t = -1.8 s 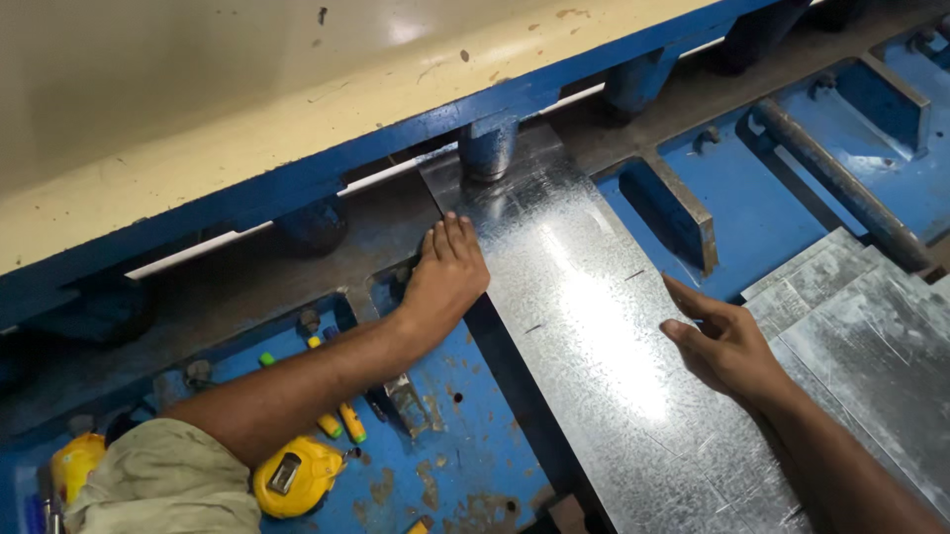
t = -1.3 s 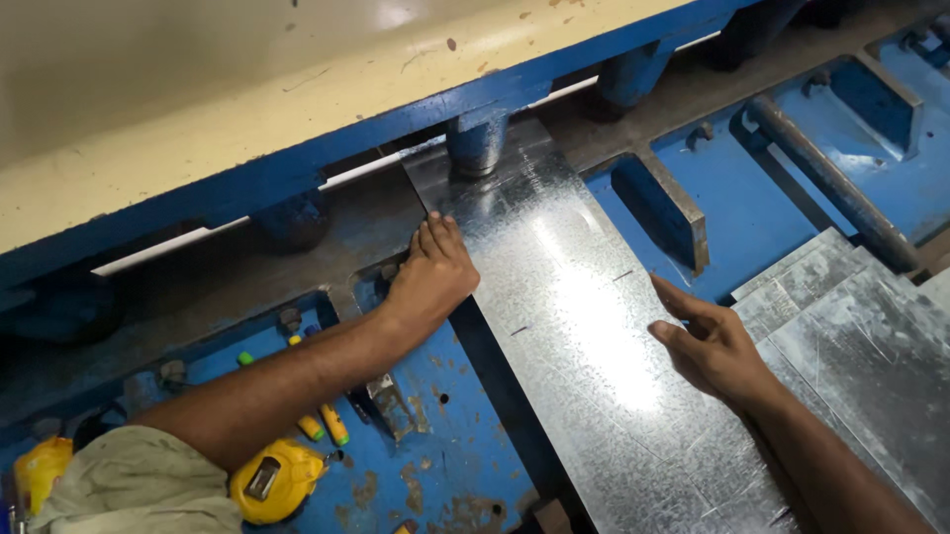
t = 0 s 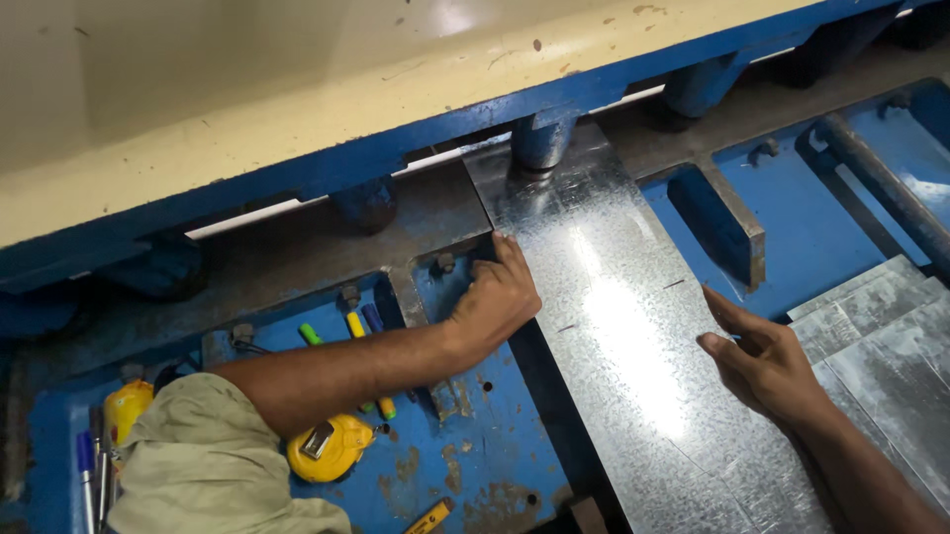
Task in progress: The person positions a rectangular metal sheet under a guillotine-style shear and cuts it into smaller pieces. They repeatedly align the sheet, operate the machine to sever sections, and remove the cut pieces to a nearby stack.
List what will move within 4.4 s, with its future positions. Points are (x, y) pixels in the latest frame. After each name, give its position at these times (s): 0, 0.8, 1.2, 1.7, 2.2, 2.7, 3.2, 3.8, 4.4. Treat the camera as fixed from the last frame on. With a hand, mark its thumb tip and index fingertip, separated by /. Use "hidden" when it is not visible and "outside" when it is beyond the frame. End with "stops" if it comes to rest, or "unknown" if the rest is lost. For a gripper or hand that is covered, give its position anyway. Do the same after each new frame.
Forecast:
long galvanized metal sheet: (635, 341) (638, 346) (635, 350) (651, 368) (639, 348) stops
left hand: (502, 269)/(505, 233) (499, 265)/(502, 234) (499, 265)/(503, 234) (526, 265)/(555, 226) (529, 272)/(545, 239) (515, 250)/(524, 216) stops
right hand: (709, 340)/(707, 295) (701, 333)/(703, 287) (701, 336)/(735, 266) (659, 225)/(693, 162) (725, 350)/(736, 310) (718, 332)/(729, 283) (725, 355)/(725, 313) (729, 358)/(728, 319) (726, 362)/(723, 322)

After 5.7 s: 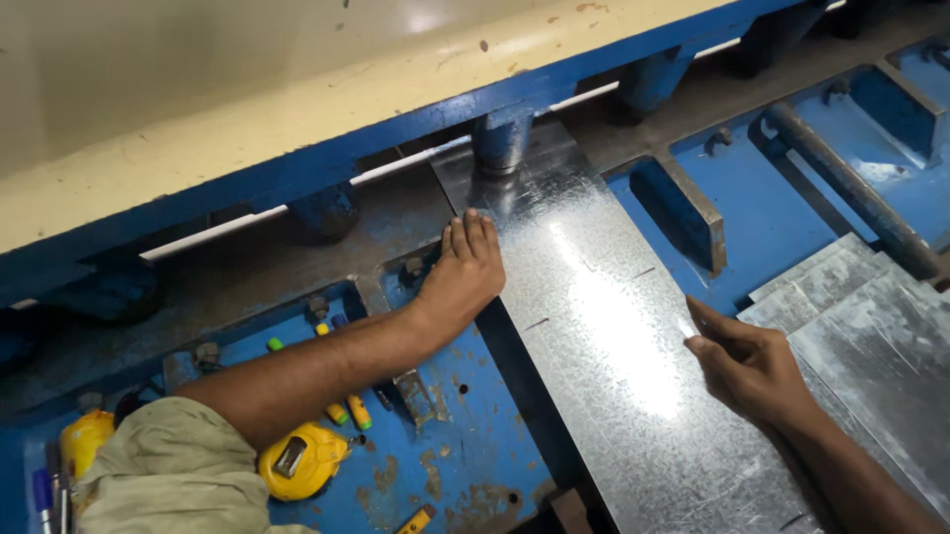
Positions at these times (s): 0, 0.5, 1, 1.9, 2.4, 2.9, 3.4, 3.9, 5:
left hand: (478, 248)/(483, 215) (477, 249)/(484, 214) (482, 248)/(484, 215) (488, 278)/(494, 248) (488, 274)/(492, 247) (498, 272)/(527, 243) (504, 269)/(505, 254) (491, 254)/(492, 219) (479, 253)/(488, 223)
right hand: (695, 345)/(694, 305) (695, 344)/(690, 306) (696, 336)/(693, 297) (688, 335)/(686, 301) (685, 336)/(686, 290) (644, 259)/(659, 193) (706, 313)/(708, 251) (705, 312)/(708, 267) (716, 345)/(703, 325)

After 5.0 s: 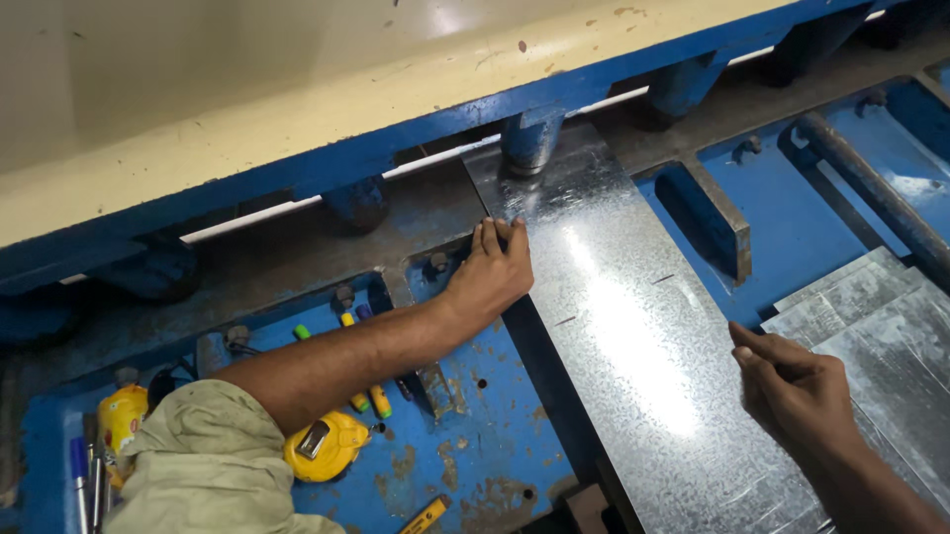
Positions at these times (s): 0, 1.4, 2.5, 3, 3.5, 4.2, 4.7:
left hand: (504, 249)/(515, 219) (504, 246)/(514, 219) (500, 259)/(509, 229) (507, 259)/(513, 227) (507, 258)/(514, 225) (530, 274)/(527, 261) (511, 252)/(516, 215)
right hand: (741, 351)/(728, 331) (743, 351)/(728, 333) (737, 347)/(723, 327) (736, 345)/(724, 329) (712, 354)/(734, 291) (722, 313)/(731, 258) (727, 335)/(730, 295)

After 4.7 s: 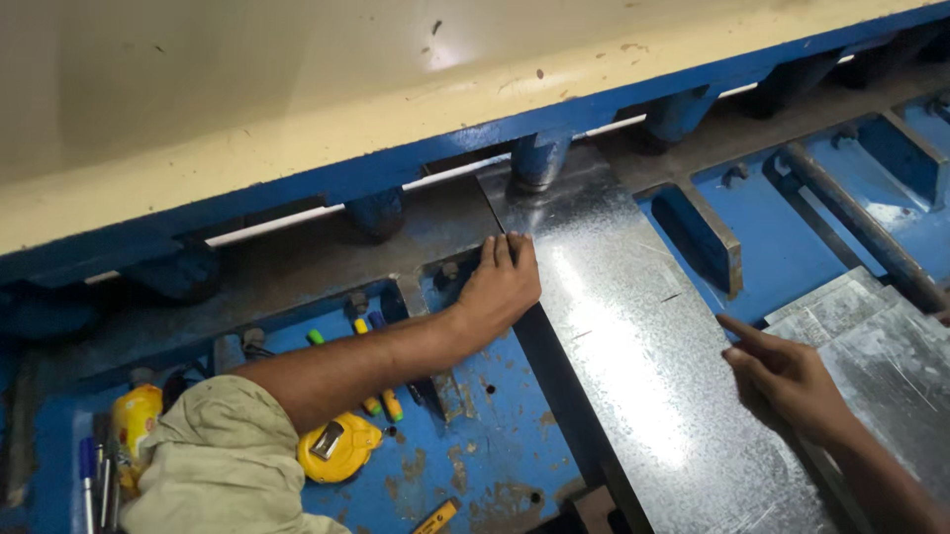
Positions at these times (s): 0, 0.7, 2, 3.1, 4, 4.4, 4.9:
right hand: (723, 348)/(724, 310) (733, 359)/(724, 329) stops

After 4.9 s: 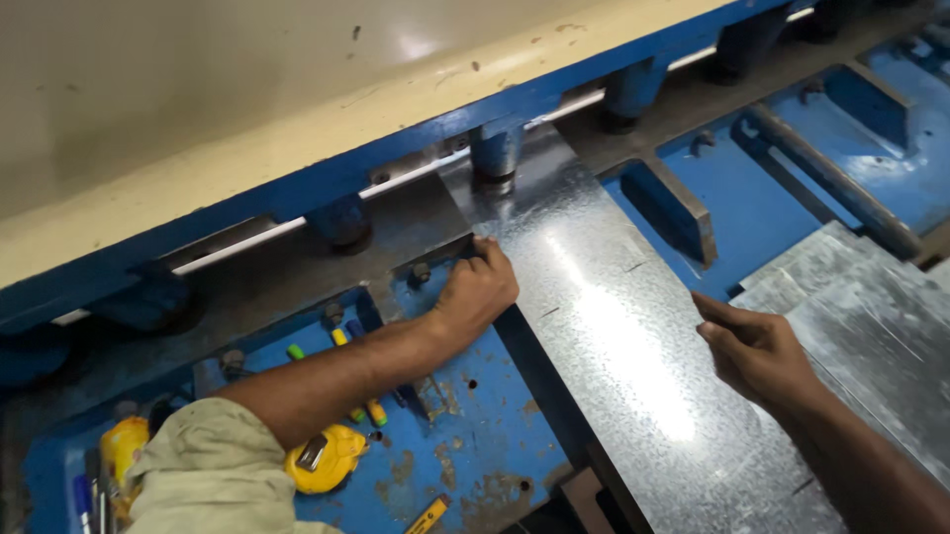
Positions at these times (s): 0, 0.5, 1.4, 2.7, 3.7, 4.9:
long galvanized metal sheet: (620, 335) (618, 334) (621, 335) (651, 358) (611, 334) (609, 331)
left hand: (482, 256)/(487, 236) (493, 260)/(497, 236) (504, 265)/(497, 255) (555, 368)/(554, 362) (496, 255)/(489, 238) (494, 262)/(487, 243)
right hand: (706, 328)/(698, 297) (699, 318)/(708, 260) (699, 347)/(698, 305) (848, 508)/(848, 482) (685, 341)/(691, 291) (689, 348)/(688, 302)

